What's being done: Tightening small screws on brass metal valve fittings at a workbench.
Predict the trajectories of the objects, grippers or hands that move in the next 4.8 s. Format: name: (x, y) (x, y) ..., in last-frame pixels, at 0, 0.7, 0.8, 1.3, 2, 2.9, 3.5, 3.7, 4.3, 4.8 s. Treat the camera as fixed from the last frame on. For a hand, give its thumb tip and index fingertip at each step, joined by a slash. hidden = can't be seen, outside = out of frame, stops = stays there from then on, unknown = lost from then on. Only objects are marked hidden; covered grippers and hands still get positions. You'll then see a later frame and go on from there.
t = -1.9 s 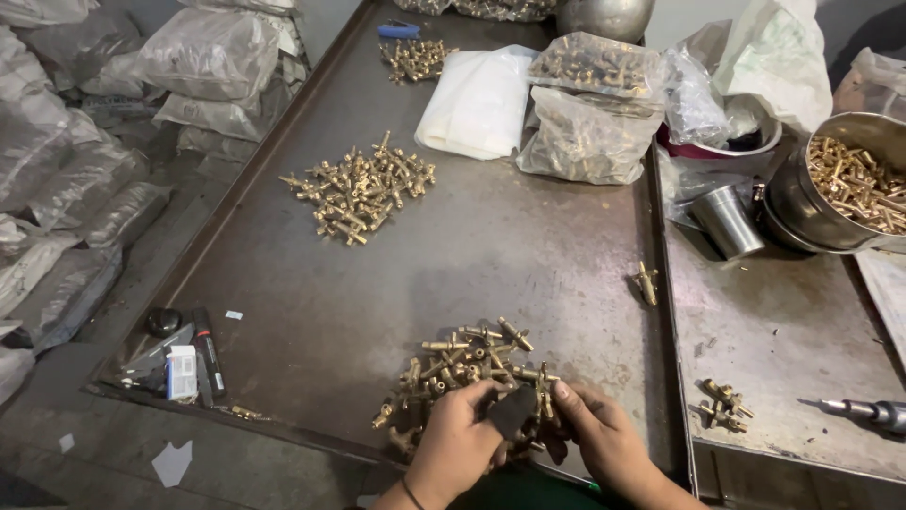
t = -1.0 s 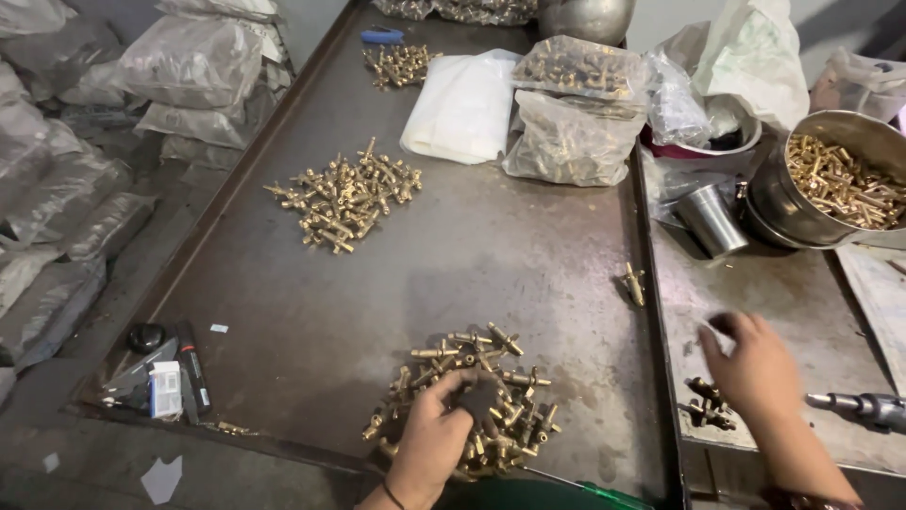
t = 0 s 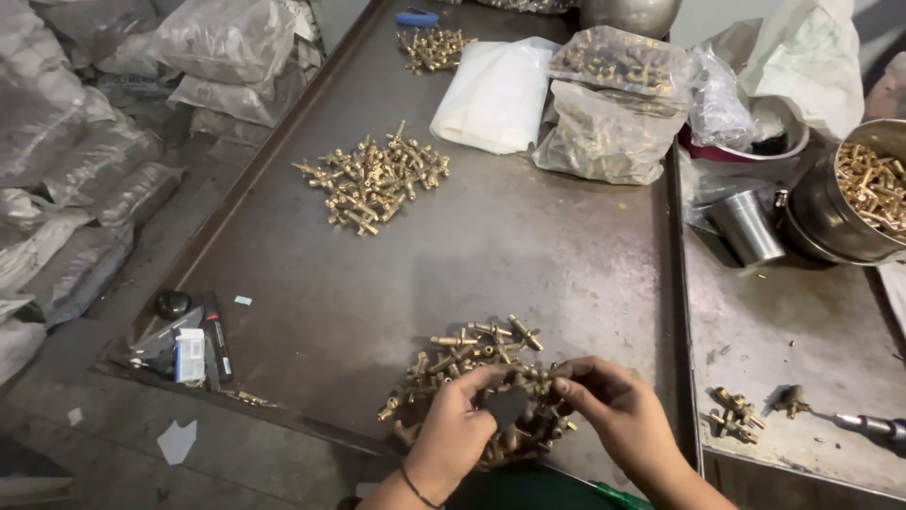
pile of brass valve fittings: (467, 380) (467, 380) (467, 380) (467, 380) (467, 380) (467, 380) (532, 396) (556, 382) (570, 367) (570, 367)
brass valve fitting: (532, 380) (538, 391) (541, 391) (536, 410) hidden hidden hidden hidden hidden hidden
left hand: (512, 404)/(525, 376) (522, 421)/(536, 380) (512, 428)/(532, 379) (514, 444)/(537, 399) (474, 386)/(489, 369) (410, 436)/(415, 346) (482, 431)/(488, 332) (507, 416)/(515, 321) (417, 402)/(438, 357) (421, 433)/(446, 405)
right hand: (563, 386)/(555, 379) (573, 389)/(560, 414) (570, 398)/(567, 426) (586, 397)/(570, 421) (585, 408)/(588, 379) (579, 464)/(603, 408) (568, 466)/(574, 381) (586, 452)/(607, 364) (621, 457)/(647, 410) (621, 456)/(644, 415)

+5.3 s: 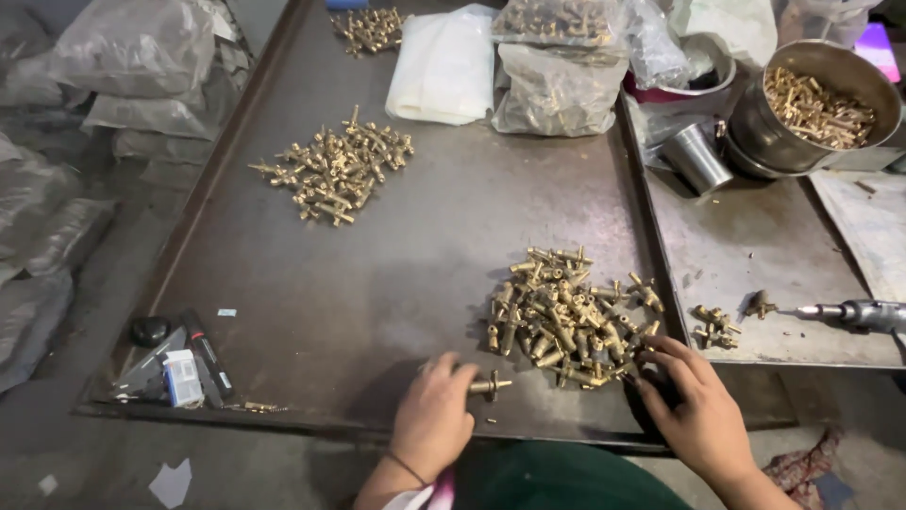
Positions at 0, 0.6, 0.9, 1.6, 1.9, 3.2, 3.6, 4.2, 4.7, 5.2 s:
brass valve fitting: (488, 385) (529, 372) (538, 396) (565, 402) (565, 409) (556, 417) stops
brass valve fitting: hidden hidden hidden hidden hidden (485, 345) (502, 357) (527, 395) (527, 395) hidden
brass valve fitting: hidden hidden hidden hidden hidden hidden hidden hidden (511, 349) (514, 388)
left hand: (460, 408)/(471, 366) (522, 390)/(522, 359) (486, 401)/(500, 375) (552, 416)/(554, 396) (550, 417)/(554, 393) (470, 361)/(469, 342) (477, 376)/(487, 344) (500, 364)/(495, 339) (488, 371)/(498, 337) (483, 389)/(508, 364)
right hand: (640, 384)/(651, 353) (639, 384)/(645, 357) (639, 381)/(646, 357) (644, 384)/(649, 360) (642, 384)/(647, 361) (648, 390)/(652, 369) (647, 390)/(655, 370) (647, 392)/(652, 372) (645, 392)/(657, 363) (566, 434)/(552, 401)

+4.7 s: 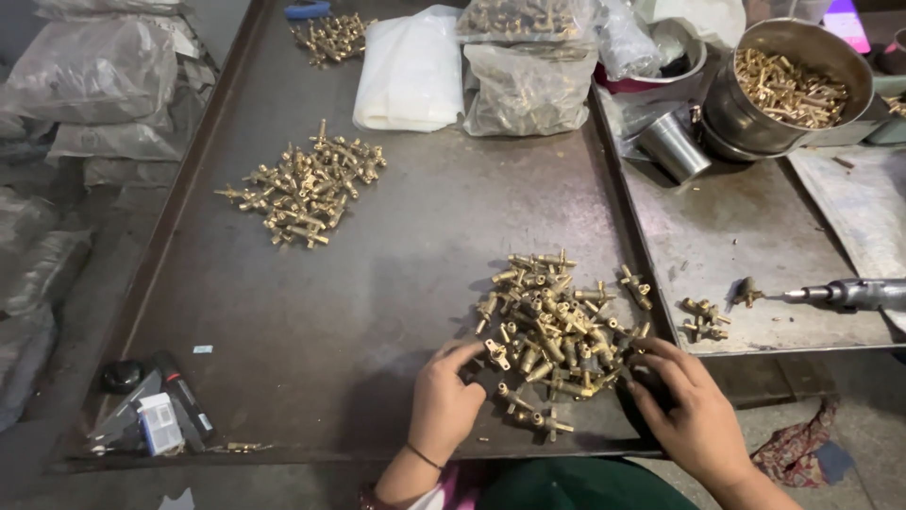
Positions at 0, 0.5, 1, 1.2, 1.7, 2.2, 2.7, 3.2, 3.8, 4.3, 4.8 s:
brass valve fitting: (495, 354) (502, 394) (466, 399) (466, 399) hidden hidden hidden hidden hidden hidden hidden
brass valve fitting: (487, 312) (487, 312) (487, 312) (478, 303) (540, 357) (548, 352) (471, 314) (480, 366) (515, 391) (506, 388) (451, 402)
brass valve fitting: hidden hidden hidden hidden hidden hidden hidden hidden (541, 367) (532, 373) (463, 388)
left hand: (473, 379)/(481, 343) (469, 398)/(493, 370) (469, 341)/(467, 321) (461, 334)/(460, 311) (507, 380)/(524, 347) (537, 373)/(535, 333) (486, 340)/(484, 319) (511, 366)/(505, 337) (515, 397)/(533, 342) (540, 389)/(542, 362) (444, 418)/(444, 377)
right hand: (634, 388)/(644, 357) (557, 438)/(541, 405) (567, 364)/(568, 341) (572, 373)/(572, 349) (551, 376)/(544, 344) (569, 365)/(560, 348) (608, 330)/(606, 309) (575, 338)/(575, 301) (572, 354)/(557, 345) (595, 350)/(581, 340) (578, 400)/(568, 375)

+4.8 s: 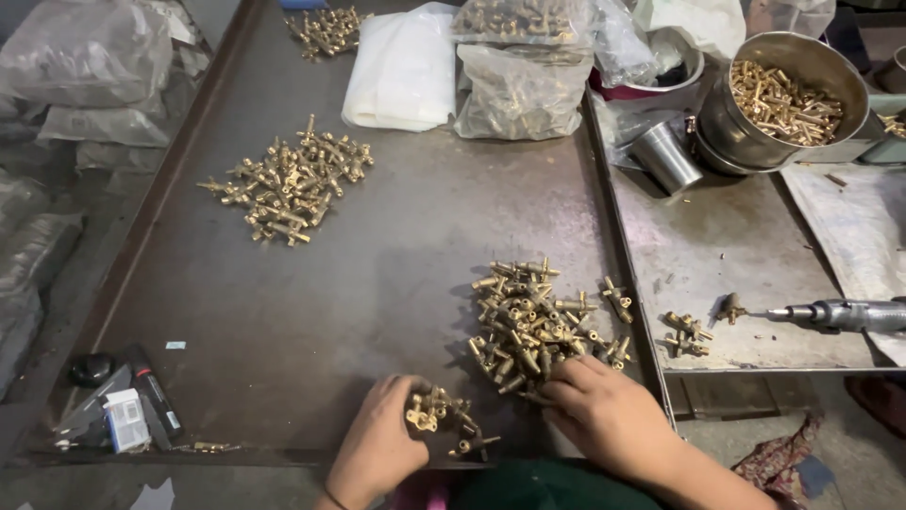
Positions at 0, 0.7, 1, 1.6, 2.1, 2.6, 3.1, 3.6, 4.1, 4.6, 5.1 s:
brass valve fitting: (437, 401) (427, 383) (427, 383) (427, 383) (427, 383) (427, 383) (427, 383) hidden hidden hidden hidden
brass valve fitting: hidden (549, 404) (553, 408) (533, 410) (420, 407) (460, 410) (464, 415) (440, 401) hidden hidden hidden
brass valve fitting: hidden hidden hidden hidden hidden (493, 395) (496, 405) (462, 385) (435, 389) hidden hidden
left hand: (416, 431)/(419, 389) (555, 439)/(536, 389) (556, 438)/(538, 388) (529, 441)/(512, 398) (461, 405)/(459, 400) (491, 418)/(500, 390) (492, 425)/(498, 388) (462, 409)/(457, 355) (402, 432)/(428, 379) (415, 384)/(422, 353) (524, 431)/(531, 402)
right hand: (552, 419)/(543, 393) (562, 424)/(568, 388) (561, 427)/(568, 397) (550, 430)/(547, 399) (517, 396)/(510, 376) (528, 416)/(516, 404) (532, 424)/(525, 409) (539, 420)/(529, 392) (645, 375)/(636, 345) (633, 382)/(644, 357) (593, 375)/(600, 352)

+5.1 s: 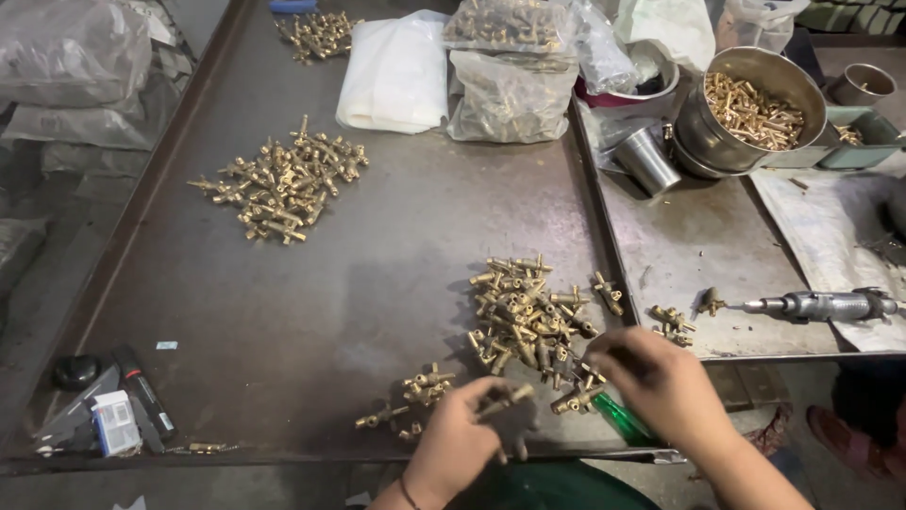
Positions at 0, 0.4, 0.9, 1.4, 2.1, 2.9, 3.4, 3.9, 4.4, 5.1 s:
brass valve fitting: (507, 401) (491, 373) (511, 388) (543, 412) (488, 400) hidden hidden hidden hidden hidden
brass valve fitting: hidden hidden (600, 344) (569, 405) (508, 391) hidden hidden hidden hidden hidden
brass valve fitting: hidden hidden hidden hidden hidden (587, 360) (537, 393) (503, 397) (495, 414) (490, 420)
brass valve fitting: hidden hidden hidden hidden hidden hidden hidden hidden (542, 381) (518, 409)
left hand: (526, 422)/(531, 394) (491, 392)/(496, 381) (458, 345)/(489, 338) (565, 431)/(575, 378) (514, 427)/(529, 379) (441, 398)/(451, 336) (552, 421)/(547, 372) (532, 411)/(512, 390) (526, 419)/(521, 372) (528, 423)/(531, 400)
right hand: (590, 365)/(596, 344) (607, 368)/(606, 334) (620, 352)/(621, 335) (576, 412)/(572, 395) (563, 404)/(558, 390) (598, 361)/(603, 338) (560, 398)/(560, 373) (559, 390)/(557, 360) (569, 371)/(559, 369) (575, 391)/(568, 370)

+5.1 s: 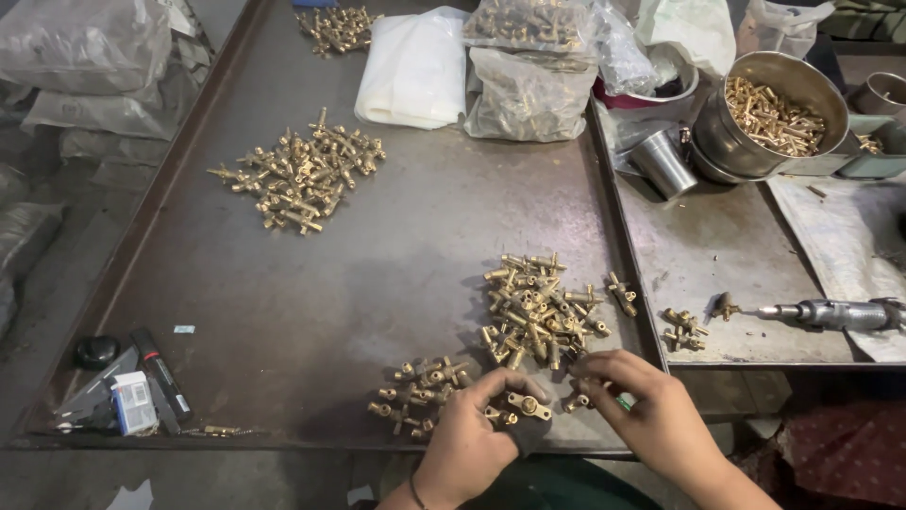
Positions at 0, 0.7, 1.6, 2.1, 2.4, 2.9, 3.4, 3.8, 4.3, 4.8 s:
brass valve fitting: (501, 417) (501, 414) (471, 398) hidden hidden hidden hidden hidden hidden hidden
brass valve fitting: (529, 407) (510, 407) (484, 393) hidden hidden hidden hidden hidden hidden hidden
brass valve fitting: (576, 402) (563, 400) (493, 378) (414, 357) (418, 348) stops
brass valve fitting: hidden hidden hidden hidden hidden (551, 362) (481, 389) (485, 386) (490, 382) (478, 377)
brass valve fitting: hidden hidden hidden hidden hidden hidden hidden (520, 365) (533, 376) (497, 372)
left hand: (540, 421)/(543, 398) (548, 421)/(541, 389) (491, 416)/(493, 384) (406, 393)/(407, 345) (411, 385)/(408, 347) (410, 381)/(410, 342) (496, 413)/(502, 380) (457, 364)/(479, 360) (510, 401)/(512, 344) (496, 399)/(505, 364)
right hand: (586, 391)/(579, 370) (567, 413)/(573, 384) (597, 384)/(590, 373) (539, 377)/(547, 342) (533, 345)/(550, 310) (550, 379)/(546, 347) (552, 365)/(555, 343) (525, 380)/(519, 355) (529, 397)/(527, 363) (573, 359)/(567, 339)

